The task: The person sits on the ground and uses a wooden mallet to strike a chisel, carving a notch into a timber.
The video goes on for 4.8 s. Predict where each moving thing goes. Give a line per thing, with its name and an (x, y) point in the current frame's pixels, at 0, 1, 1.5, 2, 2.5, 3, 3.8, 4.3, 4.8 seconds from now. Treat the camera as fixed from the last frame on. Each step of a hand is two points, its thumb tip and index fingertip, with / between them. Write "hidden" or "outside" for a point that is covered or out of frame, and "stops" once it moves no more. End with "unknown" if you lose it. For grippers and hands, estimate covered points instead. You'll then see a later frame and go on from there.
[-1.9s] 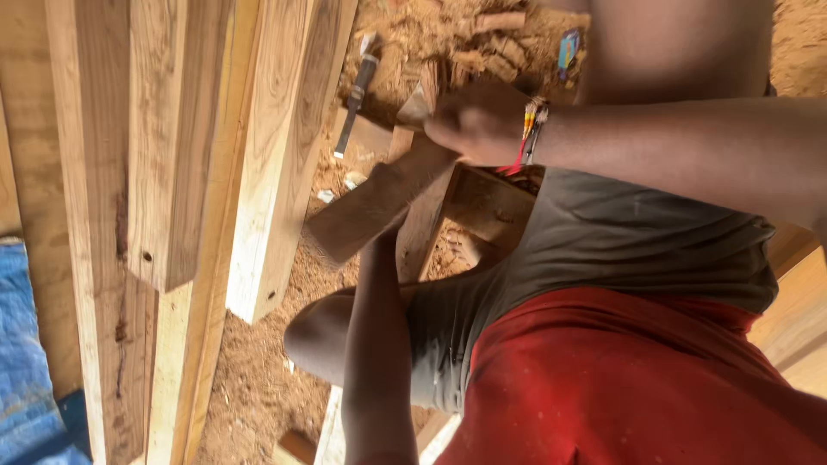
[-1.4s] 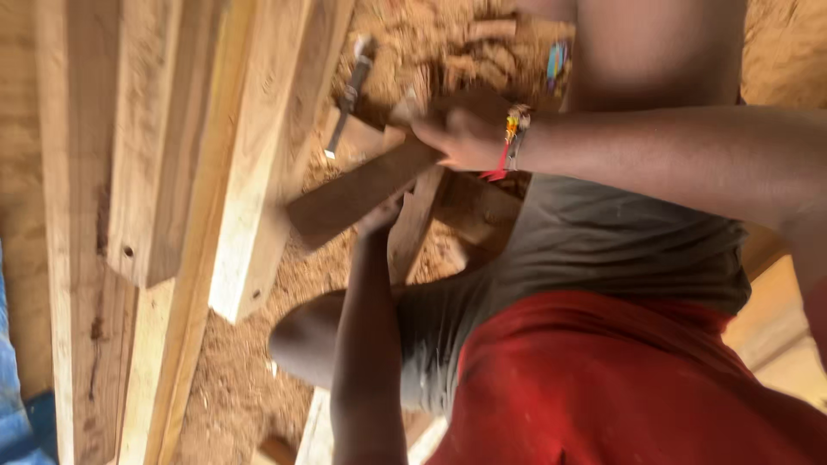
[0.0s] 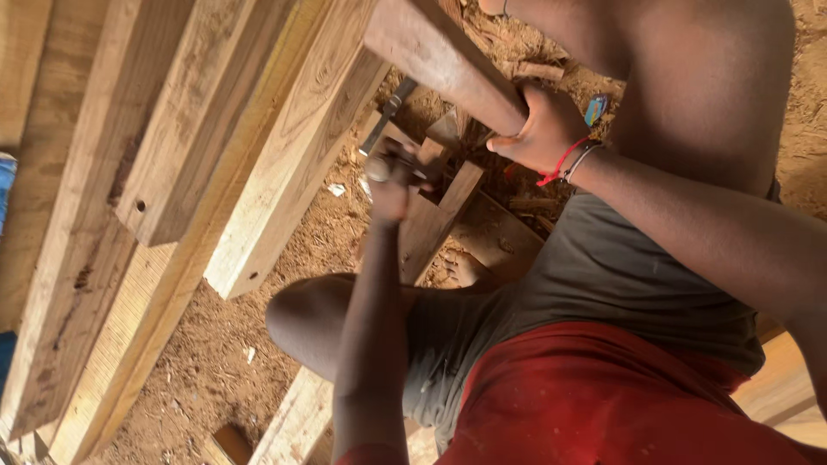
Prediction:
wooden mallet: (452, 67) (450, 144) (450, 138) (448, 153) (450, 125) (434, 88) (458, 123) (463, 140) (463, 138)
chisel with round wooden handle: (392, 167) (439, 179) (423, 174) (422, 164) (421, 155) (419, 146) hidden hidden (431, 159)
left hand: (409, 156)/(408, 153) (433, 164)/(433, 152) (433, 160)/(436, 153) (441, 159)/(441, 152) (433, 145)/(431, 141) (434, 149)/(432, 131) (461, 144)/(461, 137) (458, 151)/(461, 135) (450, 160)/(445, 153)
right hand: (494, 142)/(511, 98) (511, 146)/(511, 121) (514, 143)/(511, 118) (513, 150)/(508, 126) (512, 124)/(526, 104) (495, 131)/(510, 96) (535, 137)/(525, 104) (539, 150)/(532, 115) (526, 156)/(529, 130)

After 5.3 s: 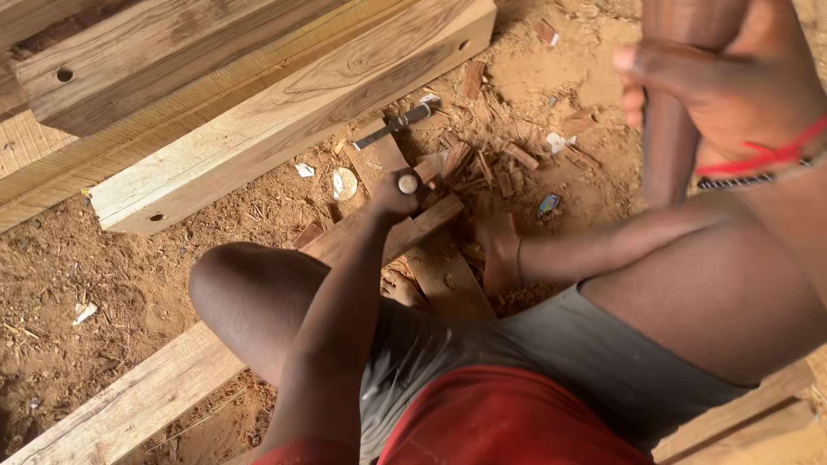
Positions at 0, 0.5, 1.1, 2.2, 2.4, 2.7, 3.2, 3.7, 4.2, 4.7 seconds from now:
wooden mallet: (682, 39) (516, 143) (470, 143) (419, 104) stops
chisel with round wooden handle: (411, 185) (399, 147) (394, 181) (390, 151) (392, 165) (399, 163) (405, 171) (408, 160) stops
left hand: (431, 186)/(417, 186) (423, 141)/(413, 134) (421, 175)/(401, 170) (425, 155)/(417, 164) (426, 160)/(419, 167) (410, 168)/(406, 171) (404, 170)/(400, 171) (406, 169)/(400, 171) (402, 162)/(399, 162) (393, 169)/(390, 170)
right hand: (636, 60)/(662, 11) (515, 148)/(518, 158) (469, 163)/(475, 144) (349, 200)/(359, 192) (350, 199)/(363, 191) (364, 191)/(379, 187) (365, 188)/(371, 185) (374, 183)/(377, 183) (388, 206)/(393, 206) (379, 194)/(389, 194)

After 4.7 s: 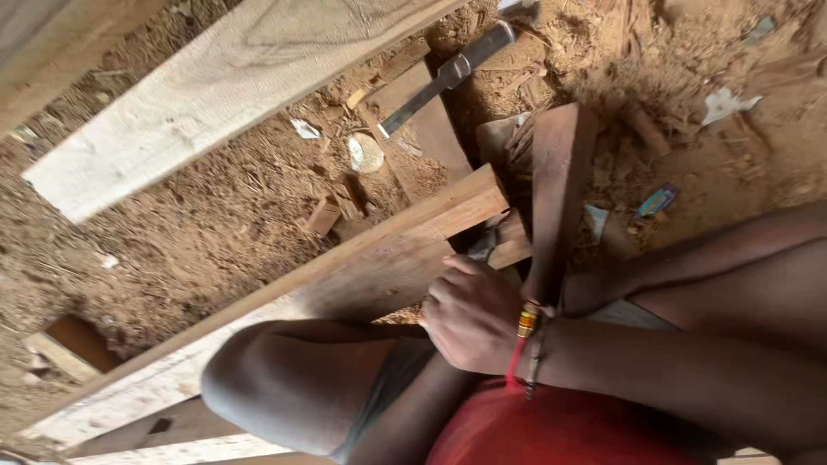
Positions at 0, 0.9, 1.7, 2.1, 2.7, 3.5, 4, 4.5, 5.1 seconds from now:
chisel with round wooden handle: (478, 253) (443, 269) (476, 262) (455, 273) (474, 281) (468, 241) (469, 253) (466, 253) (431, 290)
left hand: (451, 247)/(446, 248) (453, 250)/(449, 254) (459, 259)/(456, 265) (464, 254)/(461, 263) (475, 258)/(473, 269) (464, 270)/(462, 270) (457, 272)/(456, 272) (453, 268)/(452, 267) (461, 267)/(459, 265)
right hand: (435, 328)/(449, 322) (392, 318)/(407, 310) (418, 331)/(417, 312) (401, 343)/(411, 332) (411, 313)/(427, 296) (414, 310)/(419, 301) (411, 431)/(428, 418) (390, 343)/(402, 330) (462, 303)/(450, 306)

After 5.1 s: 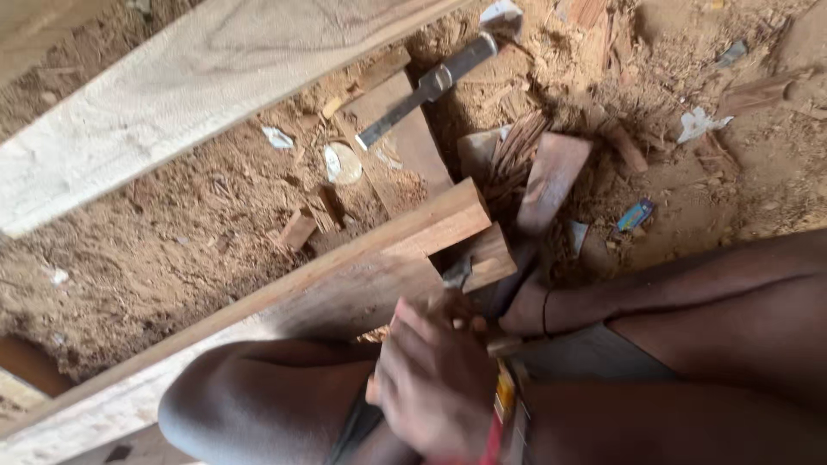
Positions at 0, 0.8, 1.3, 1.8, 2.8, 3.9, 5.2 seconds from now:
wooden mallet: (540, 207) (540, 207) (540, 207) (540, 207) (525, 214) outside outside
chisel with round wooden handle: (454, 284) (493, 259) (434, 318) (367, 386) (357, 381) (359, 367) (346, 324)
left hand: (486, 258)/(483, 255) (487, 258)/(484, 258) (482, 260)/(480, 249) (399, 353)/(390, 351) (389, 362)/(377, 364) (394, 349)/(390, 358) (380, 309)/(373, 296)
right hand: (484, 297)/(471, 300) (445, 305)/(453, 298) (434, 306)/(447, 297) (449, 281)/(458, 264) (474, 212)/(490, 205) outside outside/(547, 464)

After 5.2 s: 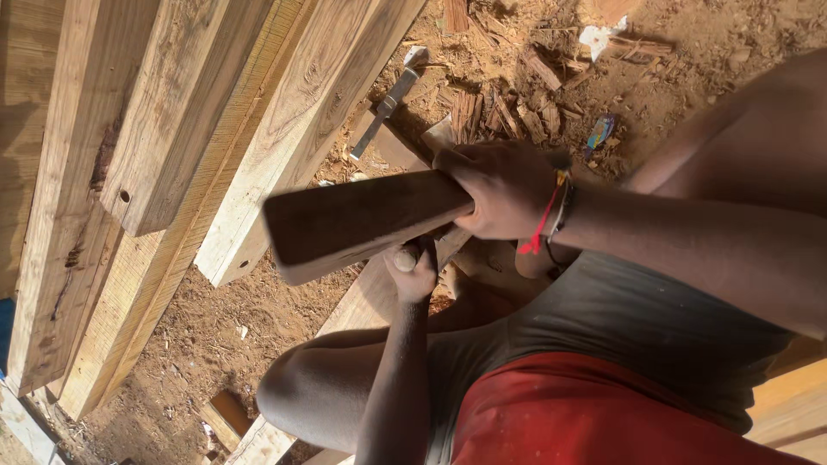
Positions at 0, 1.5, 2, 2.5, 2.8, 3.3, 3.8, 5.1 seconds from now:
wooden mallet: (381, 217) (355, 226) (318, 237) (320, 151) (402, 252) (416, 251) (439, 218) (316, 172)
chisel with round wooden handle: (407, 258) (419, 257) (413, 259) (423, 261) (423, 266) (430, 261) (437, 256) (374, 256)
left hand: (430, 246)/(420, 234) (439, 240)/(434, 233) (439, 241)/(435, 236) (440, 249)/(436, 241) (438, 245)/(433, 234) (440, 244)/(433, 234) (462, 222)/(453, 214) (394, 260)/(393, 238)
right hand: (448, 214)/(443, 182) (447, 224)/(448, 191) (438, 238)/(441, 207) (425, 209)/(435, 175) (438, 213)/(432, 197) (452, 217)/(439, 202) (467, 211)/(442, 195) (434, 254)/(437, 187)

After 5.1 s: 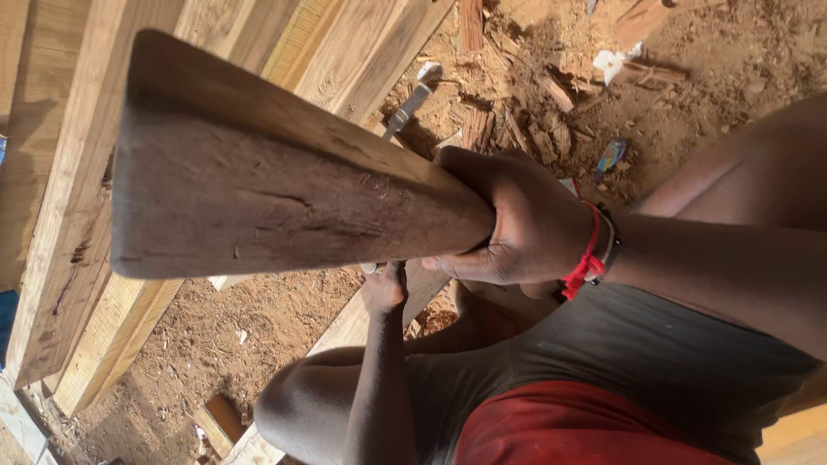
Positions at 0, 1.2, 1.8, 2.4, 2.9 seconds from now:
wooden mallet: (310, 187) (419, 243) (437, 254) (433, 247) (602, 132)
left hand: (392, 271)/(391, 250) (434, 258)/(431, 240) (438, 257)/(430, 237) (430, 268)/(419, 241) (456, 183)/(452, 193)
right hand: (430, 271)/(433, 203) (454, 224)/(444, 203) (455, 229)/(442, 214) (468, 216)/(452, 204) (578, 88)/(570, 103)

